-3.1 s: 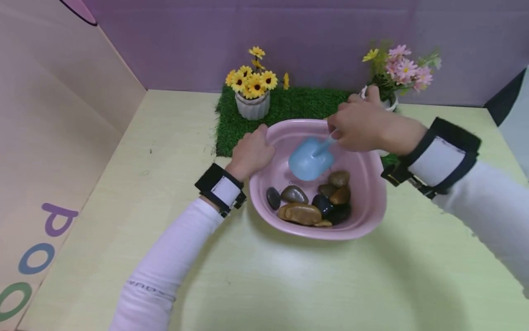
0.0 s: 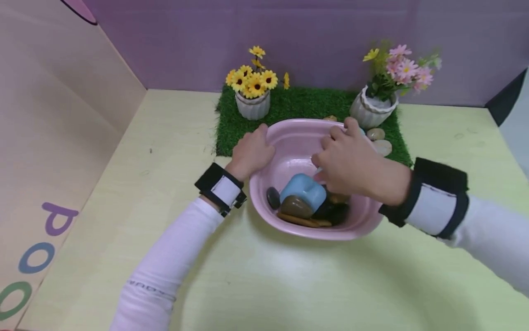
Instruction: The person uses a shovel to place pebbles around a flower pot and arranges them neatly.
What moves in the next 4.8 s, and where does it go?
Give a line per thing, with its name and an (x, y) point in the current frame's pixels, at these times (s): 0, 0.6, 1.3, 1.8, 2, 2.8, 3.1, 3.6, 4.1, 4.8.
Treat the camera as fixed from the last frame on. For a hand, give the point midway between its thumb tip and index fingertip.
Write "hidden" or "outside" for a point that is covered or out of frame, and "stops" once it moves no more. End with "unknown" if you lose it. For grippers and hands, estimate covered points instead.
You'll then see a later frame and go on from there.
small blue shovel: (304, 190) (306, 197) (307, 190) (312, 187) (317, 181) (325, 166) (320, 183) (317, 185) (312, 183) (294, 187)
gray-brown oval pebble: (296, 206) (300, 211) (297, 198) (302, 202) (306, 195) (279, 194) (279, 194) (279, 196) (276, 195) (274, 200)
golden oval pebble: (303, 213) (303, 213) (303, 213) (303, 213) (303, 213) (303, 213) (299, 198) (294, 195) (291, 190) (285, 194)
right hand: (320, 173) (319, 180) (323, 173) (325, 170) (331, 162) (339, 147) (341, 167) (342, 172) (337, 172) (312, 174)

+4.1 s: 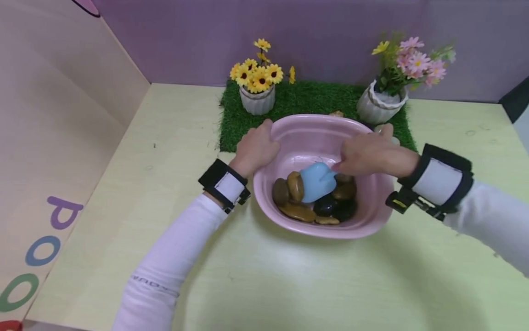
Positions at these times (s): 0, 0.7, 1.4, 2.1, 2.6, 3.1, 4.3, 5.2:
small blue shovel: (317, 180) (299, 184) (302, 190) (306, 187) (299, 189) (305, 186) (334, 135) (335, 95)
gray-brown oval pebble: (280, 191) (278, 196) (281, 206) (281, 200) (278, 200) (284, 194) (304, 139) (310, 92)
golden oval pebble: (295, 187) (290, 191) (295, 199) (304, 186) (296, 188) (304, 184) (328, 133) (332, 92)
right hand: (343, 170) (317, 171) (321, 178) (331, 174) (322, 178) (329, 175) (352, 127) (367, 95)

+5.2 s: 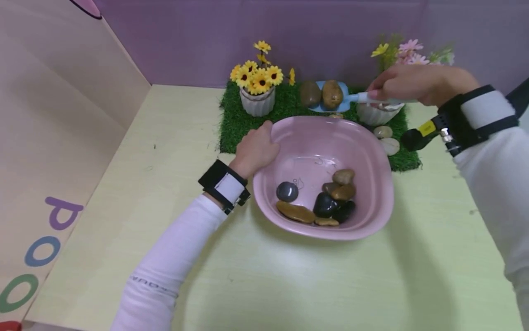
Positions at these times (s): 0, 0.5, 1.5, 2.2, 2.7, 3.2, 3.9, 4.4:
small blue shovel: (335, 97) (339, 90) (328, 106) (326, 112) (318, 113) (313, 112) (318, 106) (332, 95)
gray-brown oval pebble: (310, 94) (315, 85) (306, 105) (302, 111) (297, 114) hidden hidden hidden
golden oval pebble: (332, 94) (336, 87) (323, 105) (319, 112) (312, 113) hidden hidden hidden
right hand: (367, 96) (370, 91) (354, 108) (350, 116) (343, 121) (337, 114) (348, 105) (370, 82)

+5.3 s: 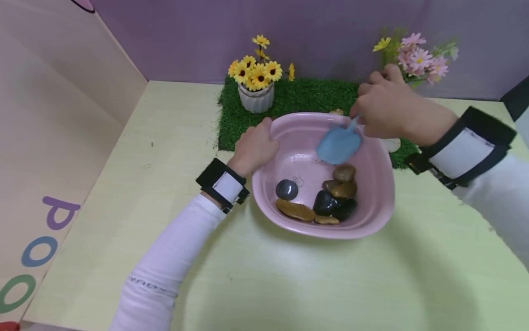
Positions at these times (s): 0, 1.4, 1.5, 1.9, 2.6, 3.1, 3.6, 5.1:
small blue shovel: (340, 143) (346, 158) (345, 161) (345, 176) (339, 191) (339, 193) (337, 194) (322, 194)
dark brown flat pebble: (330, 186) (330, 186) (330, 186) (333, 188) (324, 201) (323, 205) (322, 205) (305, 196)
amber oblong pebble: (344, 189) (344, 189) (344, 189) (345, 197) (331, 216) (334, 217) (332, 218) (310, 210)
round light brown pebble: (344, 173) (323, 178) (322, 180) (299, 193) stops
right hand: (358, 121) (362, 140) (360, 142) (357, 155) (350, 169) (348, 170) (348, 170) (339, 170)

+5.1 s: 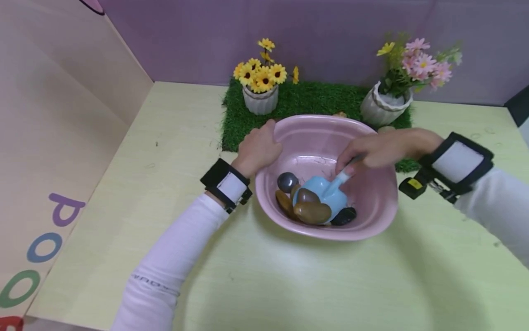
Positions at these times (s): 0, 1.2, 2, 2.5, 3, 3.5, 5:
small blue shovel: (325, 196) (337, 141) (331, 135) (332, 159) (331, 172) (315, 177) (306, 193)
dark brown flat pebble: (308, 198) (319, 138) (318, 139) (319, 164) (319, 177) (303, 183) (298, 199)
amber oblong pebble: (312, 212) (322, 149) (284, 192) (284, 192) (284, 192) (284, 192) (288, 207)
right hand: (342, 172) (360, 125) (355, 125) (353, 140) (348, 146) (337, 157) (322, 172)

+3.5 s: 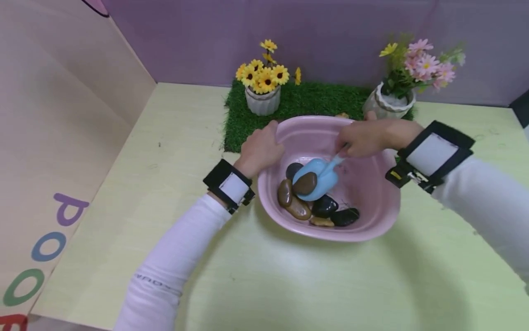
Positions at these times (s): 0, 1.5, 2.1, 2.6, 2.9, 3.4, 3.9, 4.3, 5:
small blue shovel: (317, 178) (308, 194) (307, 193) (313, 179) (315, 163) (316, 130) (313, 108) (312, 99) (316, 96)
dark brown flat pebble: (305, 184) (300, 200) (301, 197) (306, 184) (309, 169) (310, 135) (305, 112) (304, 101) (308, 97)
amber oblong pebble: (285, 192) (290, 208) (287, 203) (291, 189) (293, 172) (293, 135) (289, 109) (290, 97) (295, 93)
right hand: (339, 158) (324, 173) (326, 173) (334, 160) (335, 145) (341, 117) (341, 99) (343, 96) (346, 94)

